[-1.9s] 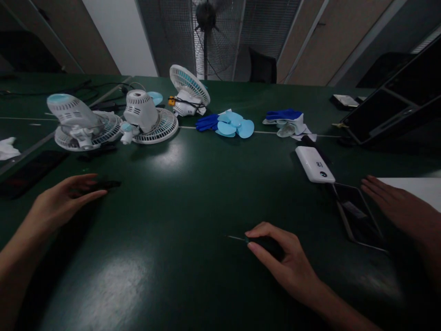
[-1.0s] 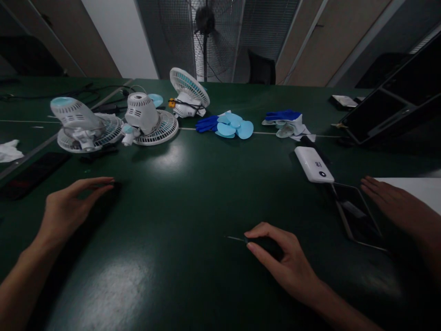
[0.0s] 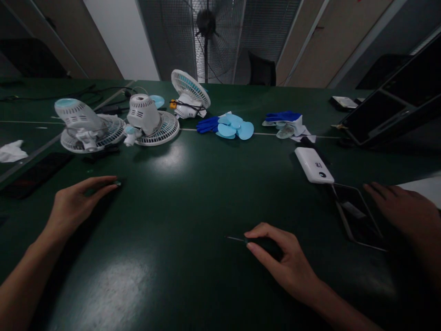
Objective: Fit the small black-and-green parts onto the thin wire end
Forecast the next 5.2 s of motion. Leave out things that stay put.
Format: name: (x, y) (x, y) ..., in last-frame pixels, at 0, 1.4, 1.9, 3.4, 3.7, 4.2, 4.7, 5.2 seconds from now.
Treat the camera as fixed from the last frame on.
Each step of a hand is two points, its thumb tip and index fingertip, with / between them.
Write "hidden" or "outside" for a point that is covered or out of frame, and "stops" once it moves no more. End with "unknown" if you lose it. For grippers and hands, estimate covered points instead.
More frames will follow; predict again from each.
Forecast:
small screwdriver with dark green-black handle: (260, 244) (257, 243) (256, 247) (268, 237) stops
small black-and-green part: (112, 184) (214, 237) (217, 238) (203, 215) (121, 185) (111, 186) stops
left hand: (117, 189)/(113, 180) (216, 242)/(222, 235) (217, 245)/(223, 238) (195, 231)/(206, 222) (123, 195)/(127, 183) (96, 193)/(103, 181) (99, 191)/(95, 186) (111, 188)/(107, 180)
right hand: (250, 245)/(245, 239) (247, 245)/(242, 240) (245, 249)/(240, 244) (257, 234)/(252, 230) stops

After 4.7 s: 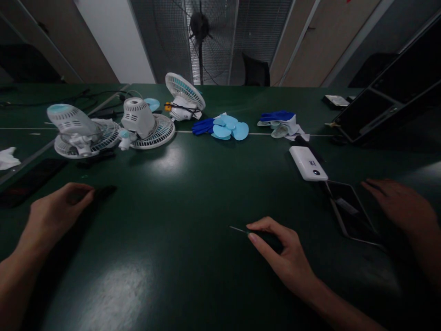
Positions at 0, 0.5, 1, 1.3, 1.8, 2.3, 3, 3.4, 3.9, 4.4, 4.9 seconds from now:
small screwdriver with dark green-black handle: (262, 236) (262, 237) (261, 237) (261, 238) (262, 238) (261, 238) (261, 238) (260, 238) (256, 242) stops
small black-and-green part: (105, 191) (105, 191) (106, 190) (106, 190) (106, 191) (106, 191) (106, 192) (149, 201) (212, 238) (213, 239) (216, 242)
left hand: (94, 196)/(90, 191) (106, 193)/(102, 185) (112, 190)/(108, 183) (112, 190)/(106, 185) (110, 191)/(105, 187) (108, 192)/(102, 188) (108, 193)/(102, 189) (154, 203)/(151, 201) (218, 243)/(223, 238) (217, 245)/(221, 239) (217, 248)/(222, 241)
right hand: (252, 234)/(247, 230) (251, 234)/(246, 230) (251, 235)/(246, 231) (251, 235)/(246, 232) (251, 236)/(246, 232) (251, 236)/(246, 232) (250, 236)/(246, 232) (249, 236)/(245, 233) (245, 242)/(241, 240) stops

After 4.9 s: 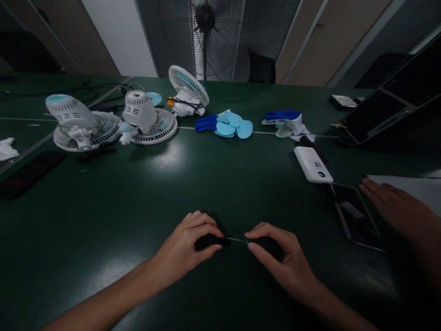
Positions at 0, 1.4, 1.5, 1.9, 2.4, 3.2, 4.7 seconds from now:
small black-and-green part: (217, 242) (103, 184) stops
left hand: (218, 248)/(223, 241) (84, 186)/(79, 183) (86, 186)/(81, 180) (93, 187)/(94, 176) (106, 189)/(108, 181) (104, 187)/(103, 180) (104, 184)/(103, 181)

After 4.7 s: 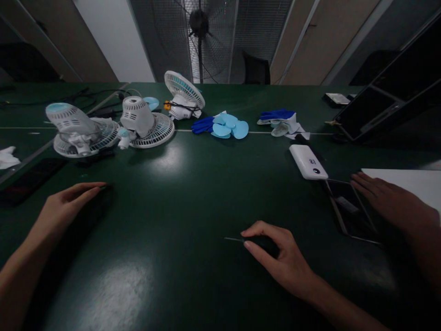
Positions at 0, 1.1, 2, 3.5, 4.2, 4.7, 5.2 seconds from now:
small black-and-green part: (102, 188) (212, 235) (215, 239) (106, 186) stops
left hand: (104, 188)/(103, 185) (215, 241)/(222, 231) (217, 246)/(223, 240) (86, 188)/(82, 184) (94, 188)/(89, 181) (104, 185)/(103, 179) (102, 187)/(100, 179)

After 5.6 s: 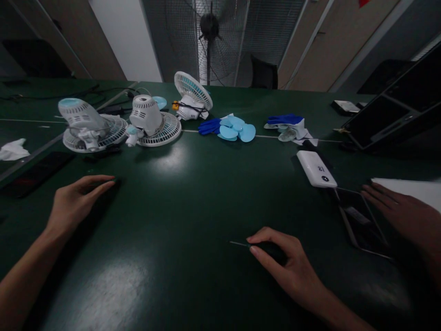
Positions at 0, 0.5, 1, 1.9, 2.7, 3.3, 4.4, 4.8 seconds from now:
small black-and-green part: (111, 183) (110, 184) (109, 186) (218, 243) (218, 245) (214, 247) (100, 178) (100, 178)
left hand: (114, 186)/(110, 178) (112, 188)/(108, 181) (111, 186)/(109, 181) (222, 249)/(228, 242) (222, 252)/(226, 245) (204, 249)/(221, 249) (89, 190)/(86, 188) (88, 186)/(86, 179)

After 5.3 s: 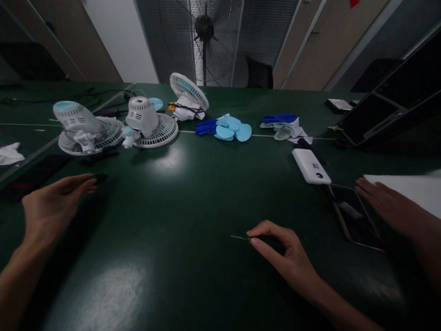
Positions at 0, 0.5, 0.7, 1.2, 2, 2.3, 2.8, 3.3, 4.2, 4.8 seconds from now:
small screwdriver with dark green-black handle: (263, 241) (263, 241) (263, 242) (264, 242) (263, 243) (263, 244) (263, 247) (257, 247) (261, 244) (262, 244)
small black-and-green part: (99, 178) (101, 177) (99, 178) (97, 178) (97, 177) (116, 179) (218, 247) (213, 243) (195, 237) (98, 182)
left hand: (95, 184)/(91, 176) (109, 179)/(105, 173) (103, 178)/(97, 172) (98, 179)/(91, 176) (100, 180)/(98, 175) (118, 184)/(120, 177) (219, 252)/(231, 243) (216, 249)/(223, 242) (187, 239)/(202, 233) (96, 189)/(96, 179)
right hand: (252, 239)/(248, 237) (251, 239)/(247, 237) (252, 239)/(247, 237) (252, 240)/(248, 237) (252, 241)/(246, 239) (251, 242)/(247, 239) (250, 245)/(247, 246) (246, 248)/(241, 249) (251, 243)/(245, 242) (251, 244)/(246, 241)

